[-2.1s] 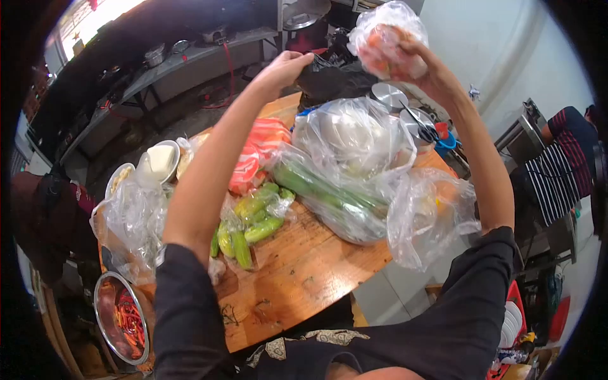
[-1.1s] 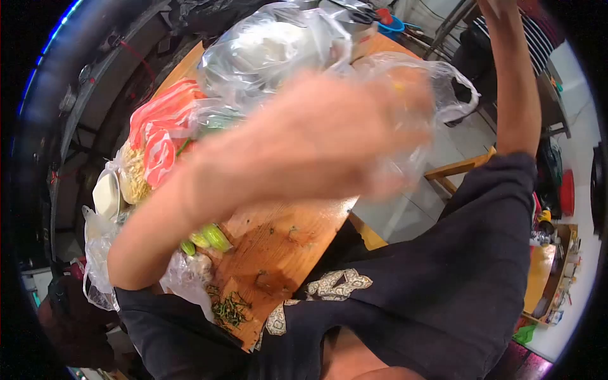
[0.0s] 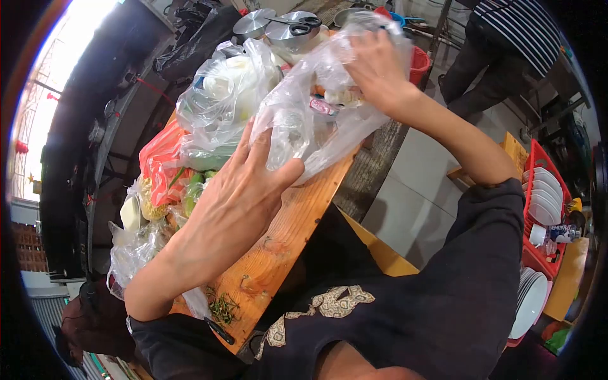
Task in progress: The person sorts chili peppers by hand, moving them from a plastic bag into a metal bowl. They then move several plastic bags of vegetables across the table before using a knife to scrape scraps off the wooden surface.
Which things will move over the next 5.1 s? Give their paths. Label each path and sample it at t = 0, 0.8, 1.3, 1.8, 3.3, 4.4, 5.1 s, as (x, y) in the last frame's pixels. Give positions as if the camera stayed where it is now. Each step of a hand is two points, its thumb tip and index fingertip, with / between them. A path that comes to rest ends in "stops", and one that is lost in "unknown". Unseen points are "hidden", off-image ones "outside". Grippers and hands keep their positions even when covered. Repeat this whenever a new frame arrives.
small clear bag of red tomatoes: (366, 52) (354, 66) (331, 89) hidden hidden hidden hidden
translucent plastic carrier bag: (323, 100) (321, 70) (315, 65) (292, 66) stops
large clear bag with white contents: (228, 87) (228, 87) (228, 87) (228, 87) (216, 86) (232, 85) (243, 84)
left hand: (268, 188)/(282, 169) (263, 120)/(271, 93) (274, 5)/outside unknown
right hand: (358, 82)/(338, 53) (327, 95)/(321, 88) (299, 60)/(296, 59) unknown

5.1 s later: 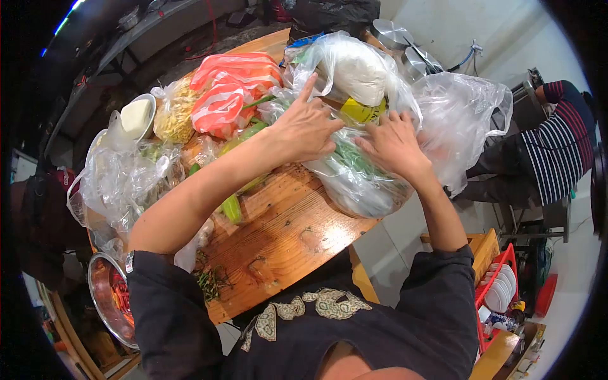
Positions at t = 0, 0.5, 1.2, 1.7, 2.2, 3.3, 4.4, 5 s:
large clear bag with white contents: (353, 74) (351, 73) (356, 70) (353, 62) (360, 59) (358, 67) (353, 55) (358, 53)
yellow cooking oil pouch: (363, 109) (362, 109) (361, 109) (367, 106) (373, 103) (361, 108) (358, 85) (360, 79)
left hand: (330, 145)/(325, 130) (281, 111)/(285, 87) (329, 135)/(336, 119) (368, 103)/(369, 80) (360, 78)/(372, 52) (339, 116)/(345, 92) (356, 112)/(352, 73) (359, 86)/(351, 73)
right hand: (359, 140)/(370, 131) (363, 168)/(367, 147) (379, 127)/(383, 115) (381, 108)/(388, 98) (388, 118)/(390, 108) (379, 118)/(381, 116) (369, 94)/(377, 95) (363, 86)/(368, 83)

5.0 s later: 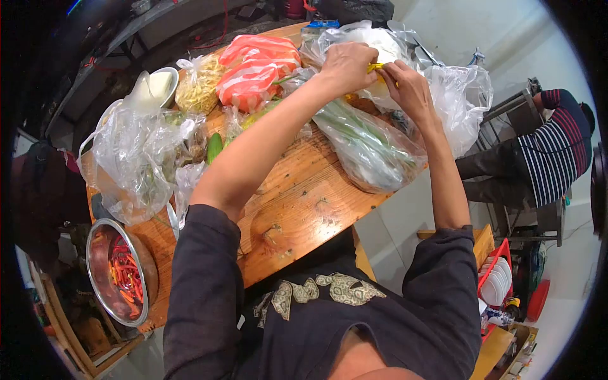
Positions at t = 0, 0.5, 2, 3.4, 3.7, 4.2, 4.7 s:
large clear bag with white contents: (371, 49) (371, 48) (366, 75) (375, 67) (381, 67) (375, 74) (375, 74)
yellow cooking oil pouch: (374, 70) (382, 76) (353, 34) (357, 28) (358, 27) (331, 44) (331, 44)
left hand: (376, 74)/(370, 62) (368, 65)/(365, 61) (308, 61)/(303, 21) outside outside unknown
right hand: (380, 74)/(384, 71) (379, 87)/(392, 66) (355, 2)/(375, 9) (372, 3)/(391, 9) outside unknown

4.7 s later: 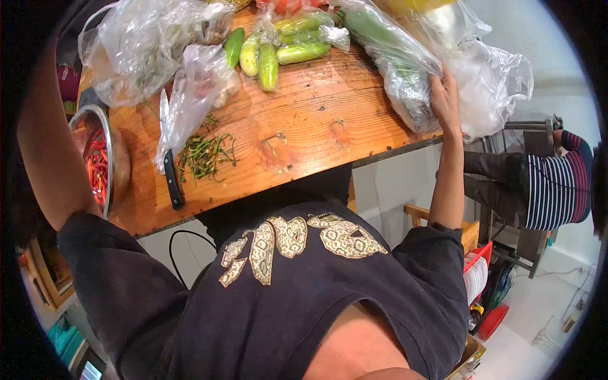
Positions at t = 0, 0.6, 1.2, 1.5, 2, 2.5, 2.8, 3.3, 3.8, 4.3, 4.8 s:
clear bag of green onions: (399, 65) (389, 60) (348, 34) stops
clear bag of shallots and garlic: (199, 90) (199, 90) (199, 90) (197, 86) (263, 55) (358, 88) stops
black-handled kitchen knife: (167, 152) (167, 152) (167, 152) (167, 152) (167, 138) (179, 127) (160, 123) (130, 151) (125, 146) (80, 84) (86, 49)
pile of green chili stems: (205, 154) (205, 154) (205, 154) (205, 154) (205, 154) (205, 154) (205, 154) (200, 164) (204, 152) (203, 98) (123, 26)
right hand: (433, 71)/(429, 58) (411, 70)/(421, 54) (227, 96)/(197, 55) (218, 74)/(205, 60) outside (375, 53)/(365, 40) (369, 82)/(336, 30) (193, 198)/(164, 147) (185, 168)/(189, 148) (168, 87)/(191, 100) (106, 29)/(117, 23)

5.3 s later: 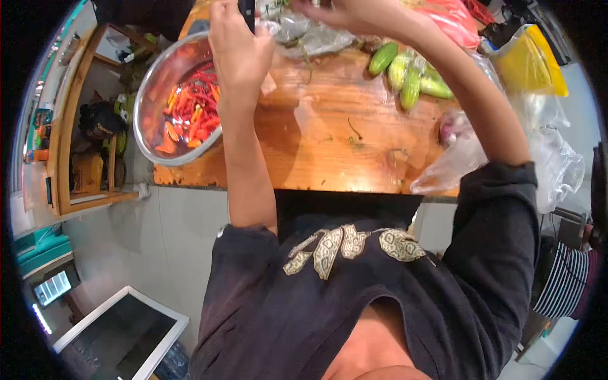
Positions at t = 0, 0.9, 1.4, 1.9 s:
black-handled kitchen knife: (247, 11) (247, 33) (244, 21) (226, 57)
left hand: (254, 19)/(246, 8) (257, 42)/(250, 30) (261, 62)/(256, 49) (257, 92)/(248, 94)
right hand: (310, 22)/(300, 14) (338, 137)/(328, 130) (344, 130)/(344, 124) (388, 18)/(377, 12)

